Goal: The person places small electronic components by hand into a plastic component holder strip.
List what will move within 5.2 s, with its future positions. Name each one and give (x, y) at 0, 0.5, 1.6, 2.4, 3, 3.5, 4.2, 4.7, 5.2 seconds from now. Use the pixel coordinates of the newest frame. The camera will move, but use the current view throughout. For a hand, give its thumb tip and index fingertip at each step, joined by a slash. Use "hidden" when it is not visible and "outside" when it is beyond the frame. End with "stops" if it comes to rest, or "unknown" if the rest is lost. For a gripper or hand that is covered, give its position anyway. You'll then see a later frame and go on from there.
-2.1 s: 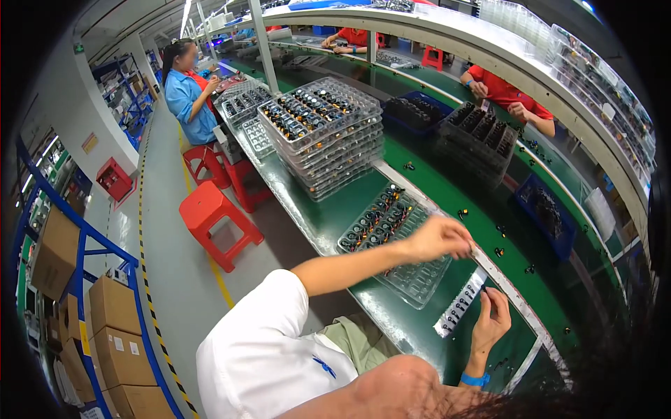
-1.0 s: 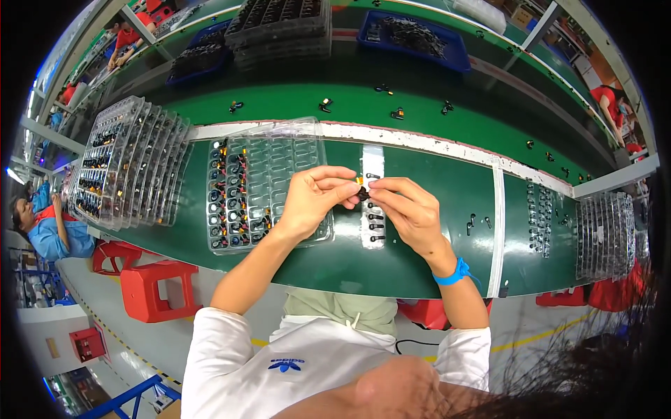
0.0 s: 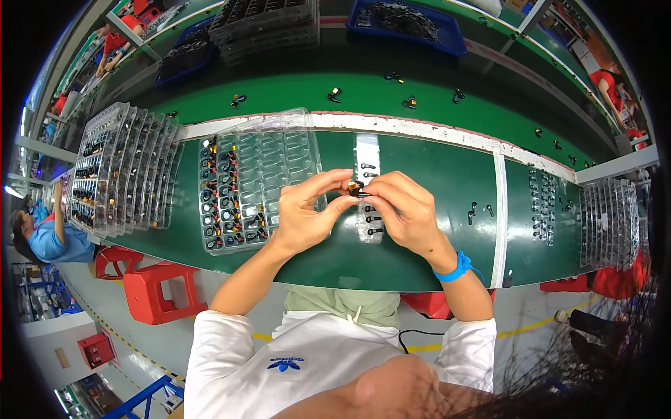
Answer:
black earbud body with battery: (354, 189) (331, 116) (382, 108) stops
black earbud body with battery: hidden hidden hidden (359, 177) (345, 189) (341, 192) (362, 190) (344, 75) (344, 75)
small black earbud cover: (360, 194) (323, 112) hidden hidden hidden hidden hidden hidden hidden
small black earbud cover: (368, 166) (368, 166) (376, 148) (358, 173) (362, 184) (360, 186) (353, 182) hidden hidden
small black earbud cover: (369, 175) (369, 175) (369, 175) (369, 175) (369, 175) (369, 175) (369, 175) (369, 175) (384, 157)
left hand: (352, 202)/(349, 170) (321, 119)/(323, 100) (236, 155)/(240, 142) (338, 169)/(342, 151) (344, 180)/(348, 168) (353, 197)/(352, 171) (345, 187)/(346, 171) (349, 126)/(350, 114) (302, 182)/(302, 171)
right hand: (368, 198)/(368, 191) (383, 169)/(380, 157) (382, 155)/(376, 146) (371, 181)/(368, 170) (372, 189)/(369, 180) (369, 193)/(369, 184) (360, 189)/(358, 180) (384, 180)/(378, 171) (388, 159)/(383, 152)

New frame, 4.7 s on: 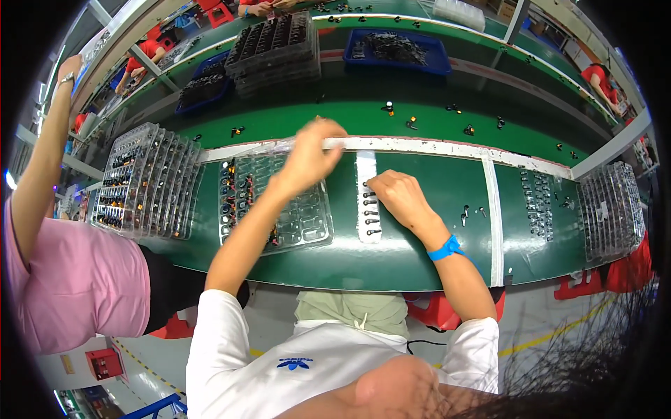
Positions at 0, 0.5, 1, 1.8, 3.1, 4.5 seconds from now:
black earbud body with battery: hidden hidden (248, 172) (340, 184) (352, 102) (352, 102)
small black earbud cover: (368, 184) (376, 170) (352, 178) (351, 190) hidden hidden
small black earbud cover: (369, 195) (369, 195) (369, 195) (369, 195) (369, 195) (353, 181)
left hand: (342, 146)/(343, 136) (304, 196)/(304, 187) (247, 168)/(244, 157) (342, 193)/(341, 174) (335, 137)/(336, 126) (333, 177)/(340, 168)
right hand: (378, 192)/(372, 185) (380, 173)/(374, 167) (363, 184)/(361, 176) (360, 195)/(356, 187) (378, 198)/(375, 195) (363, 186)/(360, 177)

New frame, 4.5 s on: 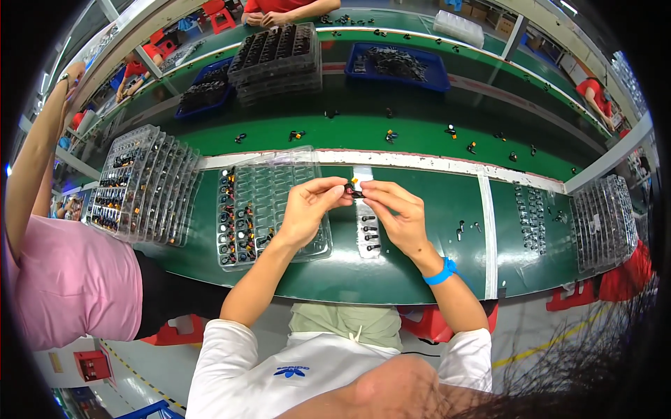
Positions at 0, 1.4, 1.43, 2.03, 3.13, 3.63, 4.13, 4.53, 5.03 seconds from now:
black earbud body with battery: (350, 188) (303, 119) (304, 120) hidden (343, 103) stops
black earbud body with battery: hidden hidden hidden hidden (246, 211) (342, 196) (350, 201) (351, 205) (353, 206)
small black earbud cover: (358, 195) (297, 119) (297, 120) hidden hidden hidden hidden hidden hidden
small black earbud cover: (368, 218) (368, 218) (368, 218) hidden (355, 202) (351, 202) (357, 206) stops
left hand: (338, 190)/(344, 181) (295, 121)/(293, 110) (299, 123)/(298, 111) (367, 260)/(375, 248) (242, 211)/(240, 200) (333, 198)/(336, 186) (345, 210)/(345, 199) (348, 219)/(347, 202) (352, 220)/(353, 202)
right hand: (367, 201)/(364, 191) (374, 215)/(371, 207) (375, 217)/(371, 210) (379, 221)/(377, 219) (364, 207)/(362, 199) (361, 209)/(358, 201) (367, 214)/(363, 203) (364, 215)/(361, 207) (363, 219)/(360, 208)

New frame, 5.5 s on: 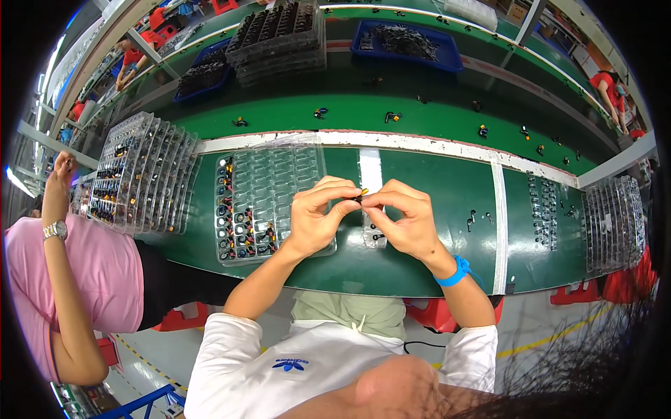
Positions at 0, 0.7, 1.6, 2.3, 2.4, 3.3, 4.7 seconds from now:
black earbud body with battery: (359, 197) hidden (293, 101) stops
black earbud body with battery: hidden hidden hidden (330, 172) (366, 173) (345, 199) (360, 203)
small black earbud cover: (377, 215) (377, 215) (379, 191) (383, 178) (386, 176) (354, 198) (363, 204)
left hand: (356, 206)/(359, 193) (336, 130)/(329, 113) (273, 169)/(273, 158) (323, 163)/(326, 157) (354, 181)/(357, 172) (358, 210)/(353, 189) (353, 213)/(354, 197)
right hand: (367, 211)/(365, 200) (386, 216)/(385, 211) (385, 193)/(383, 187) (394, 178)/(388, 174) (396, 179)/(390, 173) (369, 205)/(364, 196) (368, 211)/(365, 199)

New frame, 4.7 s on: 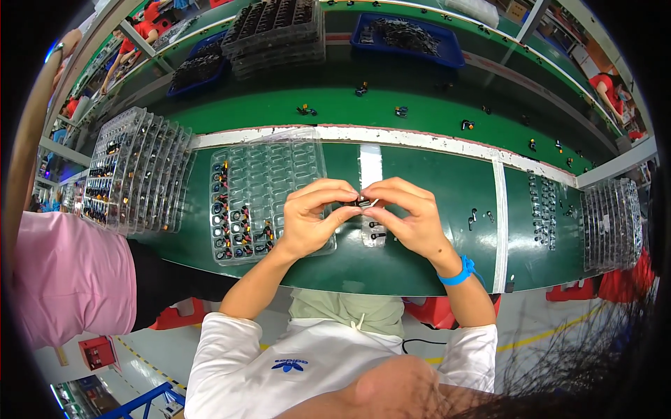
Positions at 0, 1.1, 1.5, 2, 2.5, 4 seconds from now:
black earbud body with battery: (360, 201) (300, 106) (307, 104) stops
black earbud body with battery: hidden hidden hidden hidden (256, 182) (369, 194)
small black earbud cover: (365, 203) (301, 107) hidden hidden hidden hidden
small black earbud cover: (375, 224) (375, 224) (375, 208) (374, 186) (370, 179) (368, 194)
left hand: (353, 212)/(354, 196) (310, 108)/(312, 98) (373, 254)/(380, 243) (255, 209)/(259, 197) (249, 189)/(248, 177) (354, 201)/(355, 184)
right hand: (369, 210)/(366, 197) (383, 216)/(382, 211) (381, 224)/(385, 222) (384, 188)/(381, 182) (376, 187)/(372, 177) (374, 201)/(373, 188)

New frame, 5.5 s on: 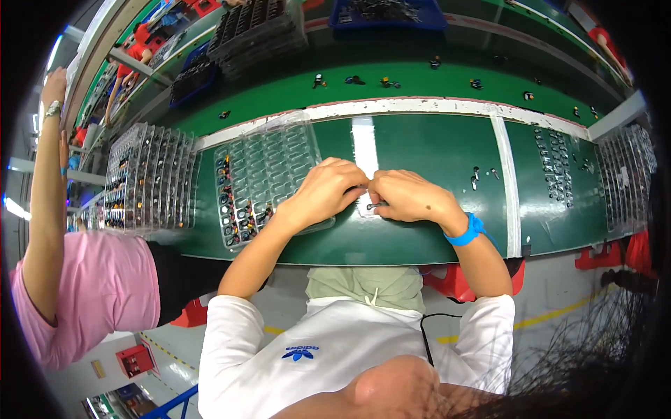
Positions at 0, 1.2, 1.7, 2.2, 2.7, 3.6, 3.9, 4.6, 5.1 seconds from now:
black earbud body with battery: hidden (305, 161) (346, 155) (344, 160) (342, 164) (355, 67) stops
small black earbud cover: (373, 206) (351, 161) (355, 159) (353, 164) (353, 169) hidden hidden hidden hidden
clear strip of black earbud covers: (546, 166) (546, 166) (546, 166) (546, 166) (546, 166) (546, 166) (546, 166) (531, 172) (521, 174)
left hand: (360, 193)/(364, 184) (298, 164)/(303, 153) (340, 158)/(349, 148) (342, 165)/(347, 153) (350, 178)/(347, 163) (341, 106)/(341, 84) (375, 188)/(390, 170) (507, 227)/(521, 208) (498, 218)/(509, 212)
right hand: (379, 213)/(383, 203) (361, 169)/(357, 158) (366, 164)/(359, 153) (364, 168)/(358, 158) (360, 176)/(357, 167) (377, 144)/(377, 138) (425, 146)/(425, 133) (542, 189)/(544, 179) (527, 149)/(533, 150)

